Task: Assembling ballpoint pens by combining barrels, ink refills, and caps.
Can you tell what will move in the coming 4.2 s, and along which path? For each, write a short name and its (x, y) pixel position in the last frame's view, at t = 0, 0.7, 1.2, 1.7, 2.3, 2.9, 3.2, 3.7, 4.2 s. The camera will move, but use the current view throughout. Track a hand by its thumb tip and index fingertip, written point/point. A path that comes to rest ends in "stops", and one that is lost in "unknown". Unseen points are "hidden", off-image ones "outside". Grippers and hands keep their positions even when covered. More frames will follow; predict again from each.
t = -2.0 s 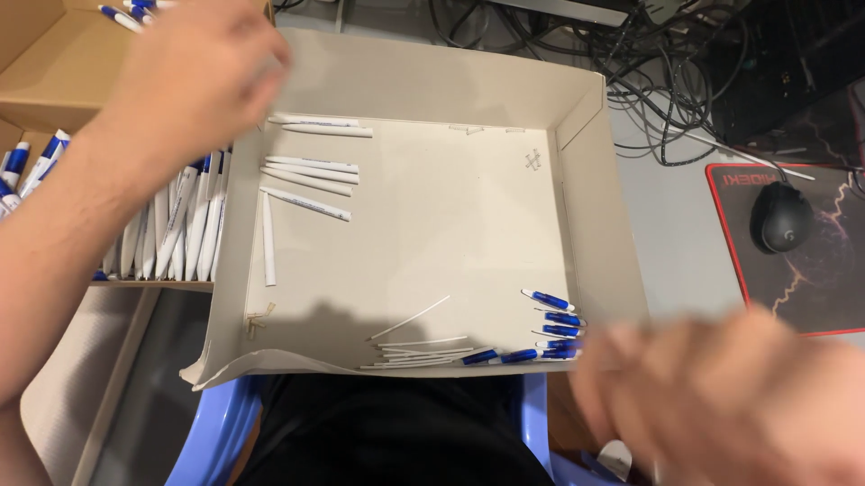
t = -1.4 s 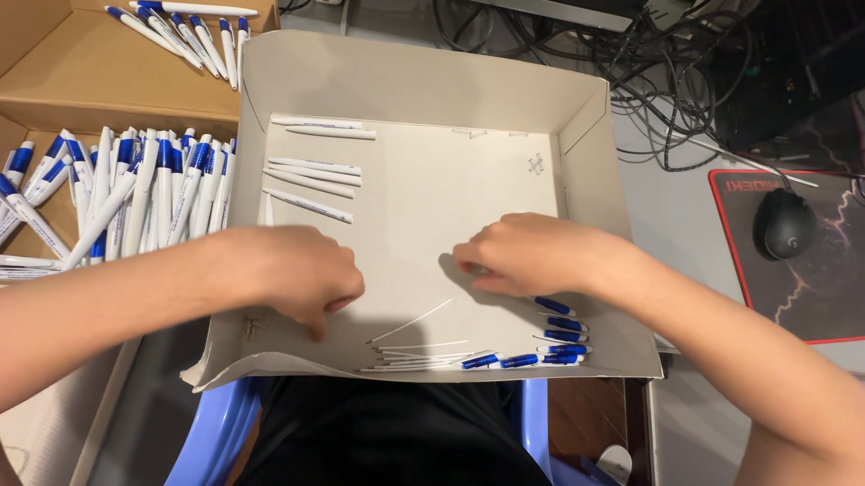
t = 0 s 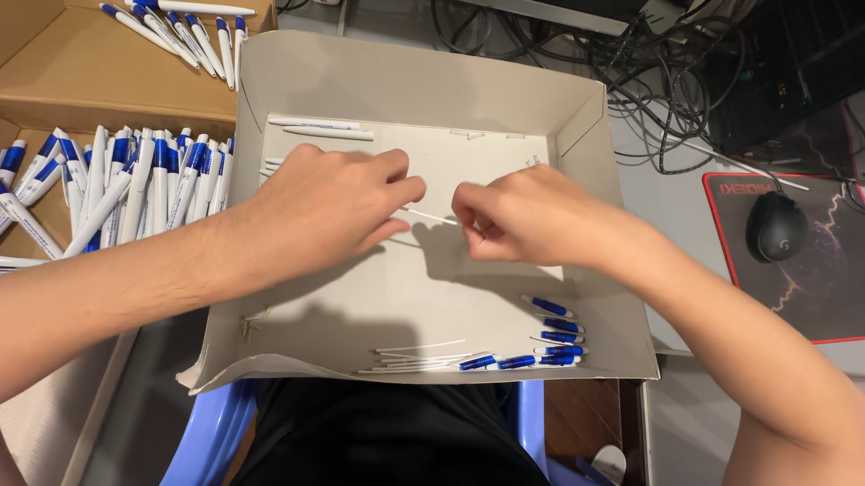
thin white ink refill: (431, 216) (423, 190) (408, 221) (416, 205) (410, 219) (407, 219) (400, 215) (439, 224) (452, 238)
small metal spring: (476, 135) (476, 135) hidden hidden (448, 194) (444, 195) hidden hidden hidden
left hand: (399, 225)/(397, 203) (431, 185)/(417, 184) (420, 215)/(403, 215) (421, 206)/(409, 213) (429, 212)/(417, 214) (428, 207)/(420, 211) (428, 202)/(418, 205) (381, 204)/(390, 201) (336, 213)/(346, 207)
right hand: (475, 233)/(478, 231) (529, 140)/(523, 145) (492, 148)/(486, 134) (485, 134)/(492, 124) (457, 181)/(439, 180) (460, 194)/(445, 196) (456, 199)/(433, 202) (462, 216)/(454, 221) (444, 243)/(437, 251)

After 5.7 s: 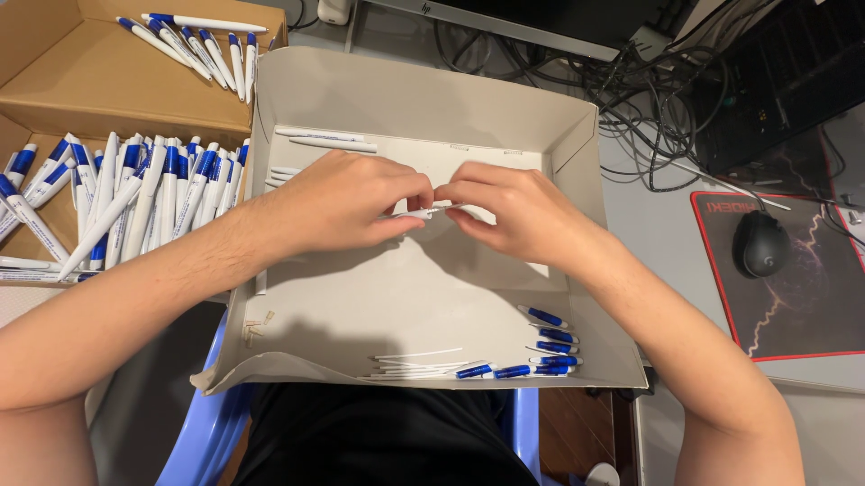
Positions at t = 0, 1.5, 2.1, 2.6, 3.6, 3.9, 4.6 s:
white pen barrel: (409, 215) (435, 226) (437, 237) (437, 238) (436, 241) (438, 249) (439, 256)
small tan pen insert: hidden hidden hidden hidden hidden (420, 240) (444, 245)
left hand: (414, 221)/(413, 212) (428, 243)/(421, 223) (278, 347)/(284, 330) (251, 343)/(266, 342) (359, 290)/(358, 291) (405, 243)/(409, 241) (435, 241)/(436, 247)
right hand: (456, 212)/(443, 208) (440, 245)/(449, 246) (446, 247)/(458, 252) (443, 251)/(462, 256) (446, 255)/(450, 258) (444, 261)/(450, 264) (438, 267)/(442, 265)

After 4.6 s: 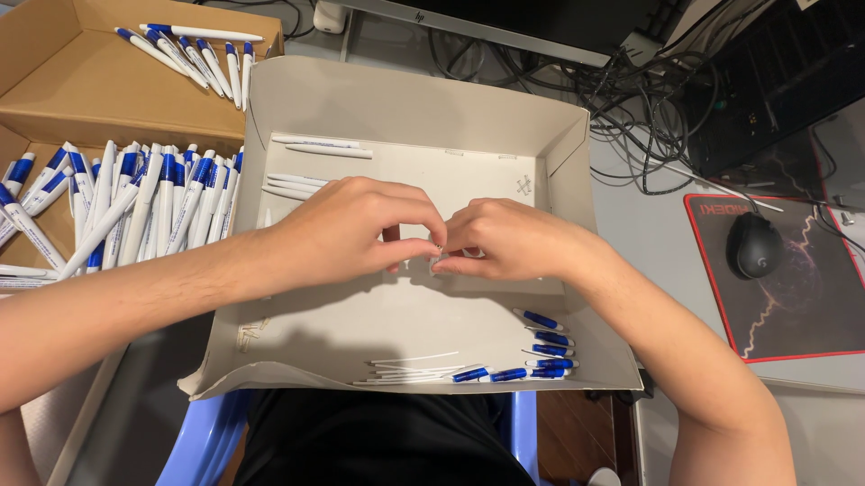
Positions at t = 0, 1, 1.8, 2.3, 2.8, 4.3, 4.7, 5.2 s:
white pen barrel: (435, 261) (435, 258) (436, 258) (435, 256) (435, 255) (402, 197) (400, 195) (405, 203)
blue pen cap with clicker: (541, 320) (541, 320) (541, 320) (541, 320) (541, 320) (480, 177) (479, 182) (465, 191)
small tan pen insert: (439, 250) (438, 245) (440, 248) (436, 245) (438, 243) (441, 190) (440, 188) hidden
left hand: (430, 245)/(431, 252) (426, 243)/(426, 251) (427, 248)/(428, 260) (424, 254)/(434, 250) (427, 253)/(430, 247) (410, 201)/(435, 183) (408, 200)/(428, 185) (415, 206)/(435, 195)
right hand: (434, 272)/(438, 269) (439, 269)/(435, 265) (438, 270)/(433, 265) (440, 270)/(436, 262) (514, 310)/(536, 283) (466, 177)/(455, 166) (471, 190)/(453, 175) (455, 198)/(443, 183)

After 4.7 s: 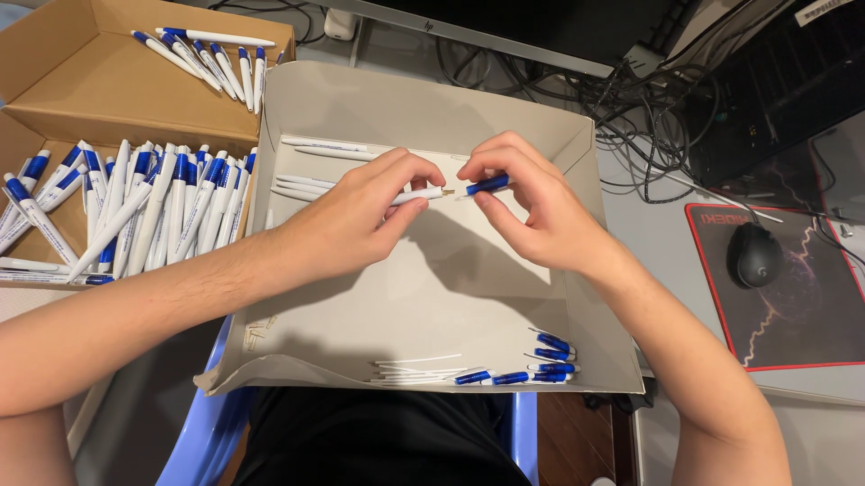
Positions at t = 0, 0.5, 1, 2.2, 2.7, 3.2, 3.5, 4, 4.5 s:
white pen barrel: (408, 197) (412, 206) (417, 214) (413, 228) (415, 230) (421, 239) (423, 230) (418, 236) (428, 228)
blue pen cap with clicker: (488, 185) (474, 193) (470, 206) (447, 227) (458, 231) (446, 238) (456, 230) (448, 237) (456, 225)
left hand: (415, 202)/(435, 188) (422, 209)/(442, 198) (430, 226)/(445, 215) (430, 238)/(432, 234) (434, 226)/(424, 248) (429, 246)/(436, 245) (423, 231)/(429, 240) (433, 246)/(438, 237) (426, 222)/(432, 232)
right hand: (477, 193)/(460, 179) (462, 201)/(450, 186) (460, 212)/(454, 192) (455, 226)/(453, 235) (458, 238)/(462, 245) (455, 231)/(481, 261) (456, 242)/(456, 236) (458, 229)/(474, 256) (461, 237)/(460, 234)

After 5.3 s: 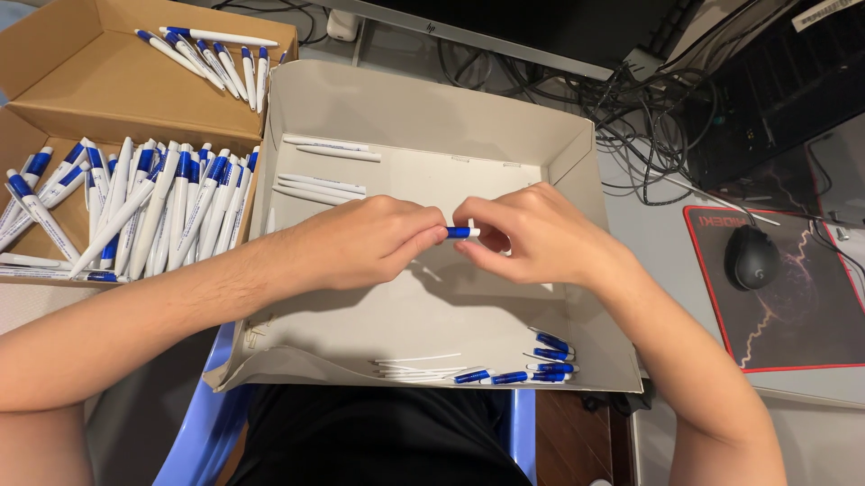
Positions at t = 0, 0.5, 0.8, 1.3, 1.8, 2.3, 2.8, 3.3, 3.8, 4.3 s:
white pen barrel: (429, 244) (429, 253) (434, 254) (433, 257) (428, 253) (433, 255) (443, 243) (408, 199) (343, 120) hidden
blue pen cap with clicker: (459, 232) (455, 258) (461, 259) (457, 261) (457, 255) (461, 254) (469, 237) (438, 178) (364, 94) (227, 12)
left hand: (433, 231)/(437, 243) (439, 265)/(448, 257) (440, 258)/(443, 264) (441, 262)/(445, 261) (438, 271)/(448, 252) (441, 263)/(443, 267) (424, 245)/(472, 222) (406, 212)/(467, 163) (337, 141)/(382, 81) (240, 29)/(255, 52)
right hand: (463, 245)/(465, 239) (467, 260)/(493, 271) (467, 269)/(480, 267) (467, 263)/(479, 267) (469, 257)/(484, 269) (464, 263)/(468, 263) (476, 235)/(477, 248) (483, 224)/(480, 245) (468, 253)/(510, 274) (490, 313)/(551, 306)

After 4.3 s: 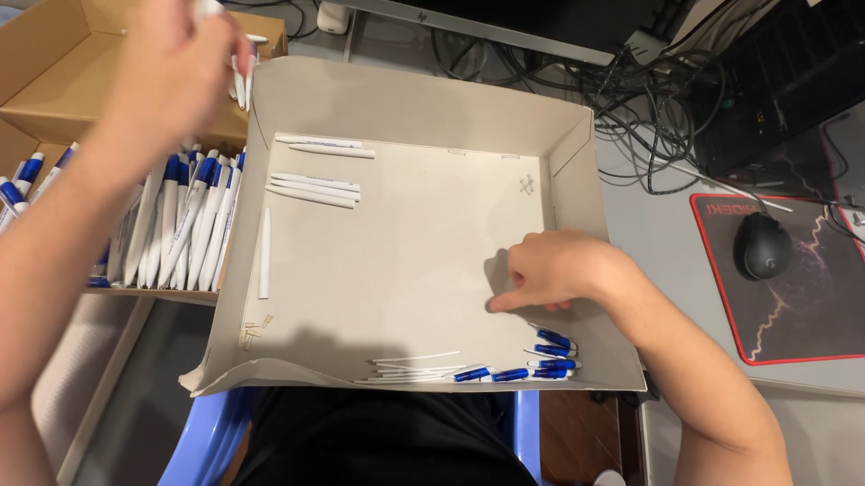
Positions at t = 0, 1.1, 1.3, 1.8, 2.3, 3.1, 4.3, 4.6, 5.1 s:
white pen barrel: hidden (174, 93) (211, 105) hidden hidden hidden hidden hidden hidden
blue pen cap with clicker: (207, 9) (181, 39) (210, 58) hidden hidden hidden hidden hidden hidden
blue pen cap with clicker: (554, 339) (551, 341) (542, 339) (536, 332) stops
bunch of white ink refills: (412, 370) (412, 370) (412, 370) (412, 370) (412, 370) (427, 356) stops
thin white ink refill: hidden hidden hidden hidden hidden hidden (450, 278) (439, 250) (413, 243)
left hand: (222, 26)/(238, 49) (177, 83)/(182, 55) (197, 71)/(185, 34) (311, 182)/(316, 183) (346, 367)/(339, 347) (389, 316)/(386, 314) (404, 263)/(397, 256) (389, 238)/(378, 236) (378, 236)/(381, 235)
right hand: (489, 311)/(551, 304) (538, 330)/(560, 327) (530, 324)/(551, 321) (513, 327)/(548, 313) (498, 312)/(535, 319) (492, 309)/(531, 317) (470, 276)/(478, 286) (472, 232)/(478, 255) (526, 235)/(511, 203)

